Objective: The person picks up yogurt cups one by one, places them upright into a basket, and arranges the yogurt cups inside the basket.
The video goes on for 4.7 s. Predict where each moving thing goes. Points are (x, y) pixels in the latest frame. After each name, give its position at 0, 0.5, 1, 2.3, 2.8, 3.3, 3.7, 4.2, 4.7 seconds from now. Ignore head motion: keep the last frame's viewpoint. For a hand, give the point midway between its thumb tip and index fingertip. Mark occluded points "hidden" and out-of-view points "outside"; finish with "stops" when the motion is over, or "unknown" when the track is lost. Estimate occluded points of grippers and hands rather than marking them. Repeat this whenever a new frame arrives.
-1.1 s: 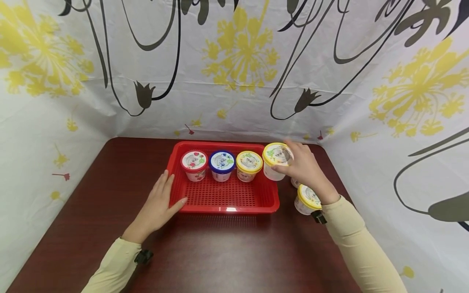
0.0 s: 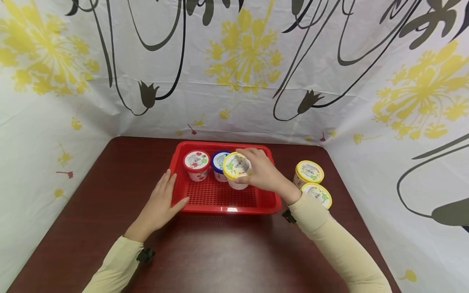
yogurt cup with yellow lid: (237, 169) (219, 178) (205, 181) (194, 188) stops
right hand: (239, 166) (220, 175) (207, 178) (197, 185) (195, 186) (193, 186) (193, 187) (195, 183) (217, 167)

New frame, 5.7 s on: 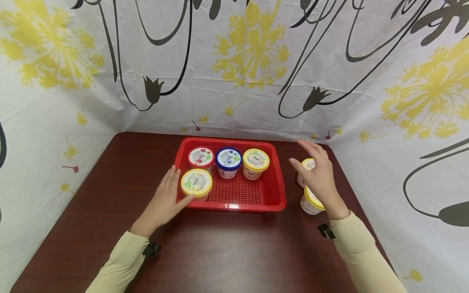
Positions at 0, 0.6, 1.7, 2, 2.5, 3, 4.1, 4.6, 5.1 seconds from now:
yogurt cup with yellow lid: (314, 200) (314, 200) (316, 197) (316, 197) (316, 197) (318, 195) (295, 170) (264, 166) (243, 174)
right hand: (298, 151) (321, 170) (323, 190) (324, 193) (324, 195) (325, 193) (301, 165) (269, 163) (245, 173)

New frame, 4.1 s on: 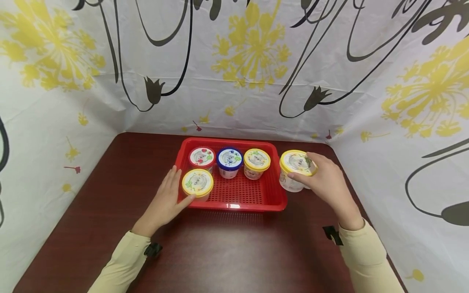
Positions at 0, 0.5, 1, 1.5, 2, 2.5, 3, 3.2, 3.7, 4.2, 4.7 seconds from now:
yogurt cup with yellow lid: (296, 170) (265, 166) (244, 174) (234, 183) (230, 184) stops
right hand: (302, 165) (270, 163) (246, 173) (236, 183) (232, 186) (231, 185) (231, 185) (235, 181) (261, 165) (298, 154) (319, 163)

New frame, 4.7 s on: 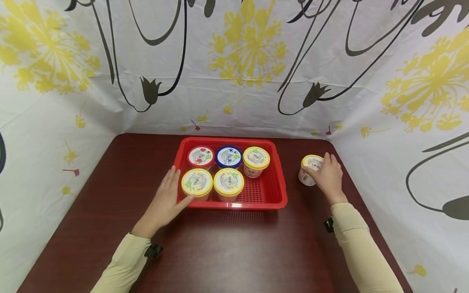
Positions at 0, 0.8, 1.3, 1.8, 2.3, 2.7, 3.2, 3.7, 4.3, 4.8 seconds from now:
yogurt cup with yellow lid: (313, 170) (313, 170) (313, 163) (308, 155) (297, 151) (284, 154) (273, 159) (266, 167) (264, 174) (264, 175)
right hand: (319, 160) (318, 165) (318, 159) (312, 151) (302, 147) (289, 151) (275, 158) (268, 166) (265, 173) (264, 173)

